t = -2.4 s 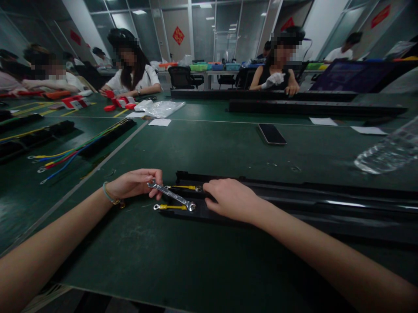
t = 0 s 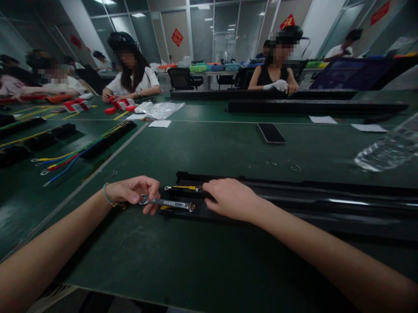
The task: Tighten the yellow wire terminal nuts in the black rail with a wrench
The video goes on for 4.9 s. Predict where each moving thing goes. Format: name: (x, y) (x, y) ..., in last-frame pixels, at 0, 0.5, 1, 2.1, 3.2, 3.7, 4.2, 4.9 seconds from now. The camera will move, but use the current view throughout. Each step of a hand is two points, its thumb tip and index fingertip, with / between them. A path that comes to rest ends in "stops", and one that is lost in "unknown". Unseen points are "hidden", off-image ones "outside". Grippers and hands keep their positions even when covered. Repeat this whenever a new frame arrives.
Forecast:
silver combination wrench: (167, 203) (168, 201) (172, 197) (170, 200) (171, 196) (167, 204) (167, 203) (173, 195)
left hand: (139, 202)/(150, 200) (141, 197)/(151, 197) (149, 185)/(155, 187) (145, 193)/(153, 193) (148, 187)/(154, 188) (138, 206)/(147, 202) (140, 204)/(149, 199) (151, 184)/(158, 184)
right hand: (207, 200)/(205, 195) (213, 192)/(210, 193) (219, 185)/(213, 187) (214, 184)/(211, 188) (215, 185)/(212, 187) stops

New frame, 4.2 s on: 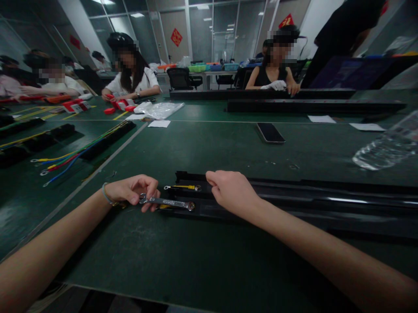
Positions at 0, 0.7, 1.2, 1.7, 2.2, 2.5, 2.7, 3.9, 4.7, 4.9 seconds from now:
silver combination wrench: (167, 203) (172, 195) (167, 201) (166, 204) (173, 195) (168, 200) (166, 203) (168, 199) (172, 193) (171, 194)
left hand: (139, 203)/(148, 198) (151, 183)/(157, 184) (140, 200)/(149, 196) (137, 207)/(145, 201) (152, 183)/(158, 183) (144, 197)/(148, 195) (139, 206)/(145, 203) (148, 188)/(147, 196) (151, 182)/(163, 176) (153, 190)/(163, 177)
right hand: (216, 184)/(212, 188) (216, 185)/(213, 188) (216, 184)/(214, 190) (216, 185)/(213, 190) (215, 184)/(213, 190) (215, 184)/(213, 189) (215, 184)/(213, 189) (216, 185)/(213, 191) (218, 193)/(215, 193) (230, 202)/(223, 199)

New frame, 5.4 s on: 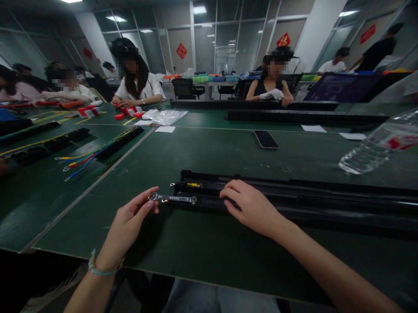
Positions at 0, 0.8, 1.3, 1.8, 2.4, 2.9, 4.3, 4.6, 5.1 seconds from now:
silver combination wrench: (173, 198) (175, 194) (173, 201) (179, 192) (173, 198) (177, 193) (174, 196) (174, 198) (178, 190)
left hand: (156, 203)/(158, 187) (160, 202)/(156, 181) (155, 211)/(152, 194) (163, 198)/(163, 175) (159, 200)/(158, 188) (163, 203)/(156, 179) (150, 196)/(158, 194) (149, 200)/(158, 197) (159, 181)/(168, 177)

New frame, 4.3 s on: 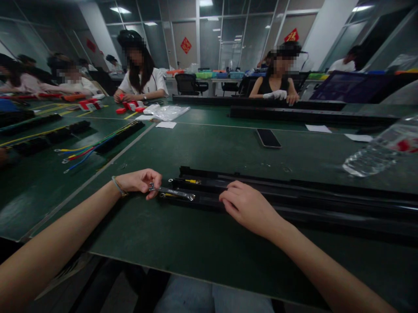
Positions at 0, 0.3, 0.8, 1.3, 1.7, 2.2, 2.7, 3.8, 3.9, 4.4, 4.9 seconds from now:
silver combination wrench: (171, 192) (171, 194) (176, 186) (171, 195) (176, 186) (175, 187) (172, 192) (178, 186) stops
left hand: (147, 191)/(156, 189) (146, 195)/(155, 193) (156, 176)/(167, 173) (146, 196)/(153, 192) (159, 175)/(166, 173) (157, 179)/(162, 176) (148, 192)/(154, 187) (158, 176)/(165, 174) stops
right hand: (225, 202)/(221, 204) (225, 201)/(221, 204) (225, 202)/(221, 204) (225, 201)/(222, 204) (225, 202)/(221, 204) (223, 206)/(221, 206) (222, 211)/(222, 206) (223, 210)/(220, 208) (223, 211)/(220, 207) (222, 210)/(212, 200) (225, 233)/(218, 232)

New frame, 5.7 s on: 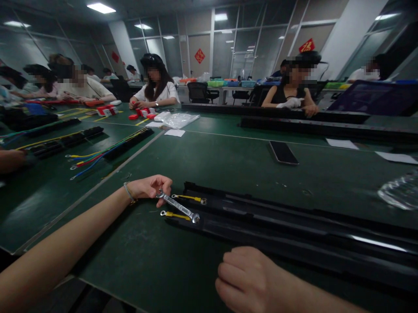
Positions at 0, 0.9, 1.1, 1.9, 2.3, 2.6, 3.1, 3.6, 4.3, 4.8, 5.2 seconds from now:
left hand: (156, 197)/(164, 192) (151, 202)/(160, 197) (158, 193)/(167, 191) (144, 212)/(156, 203) (160, 197)/(167, 192) (159, 198)/(165, 193) (155, 200)/(163, 193) (159, 195)/(165, 190) (149, 208)/(159, 198) (162, 193)/(167, 188) (149, 209)/(159, 199)
right hand: (222, 290)/(229, 292) (220, 291)/(229, 296) (220, 289)/(229, 294) (220, 293)/(227, 293) (221, 292)/(223, 292) (225, 248)/(212, 234) (220, 252)/(218, 235) (226, 250)/(219, 227) (225, 244)/(217, 227) stops

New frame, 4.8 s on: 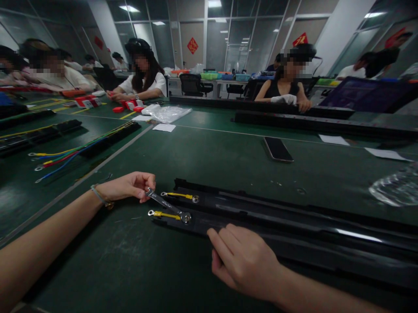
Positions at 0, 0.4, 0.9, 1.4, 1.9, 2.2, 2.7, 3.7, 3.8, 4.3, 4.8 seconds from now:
silver combination wrench: (168, 205) (161, 215) (168, 204) (164, 211) (168, 205) (167, 205) (159, 215) (160, 214) (159, 216) (169, 204) (164, 211)
left hand: (144, 198)/(151, 191) (127, 219)/(141, 204) (147, 196)/(153, 189) (132, 212)/(143, 199) (145, 198)/(153, 190) (144, 198)/(151, 190) (122, 218)/(140, 205) (125, 216)/(141, 202) (122, 221)/(140, 205) (145, 194)/(152, 189) (131, 210)/(143, 199)

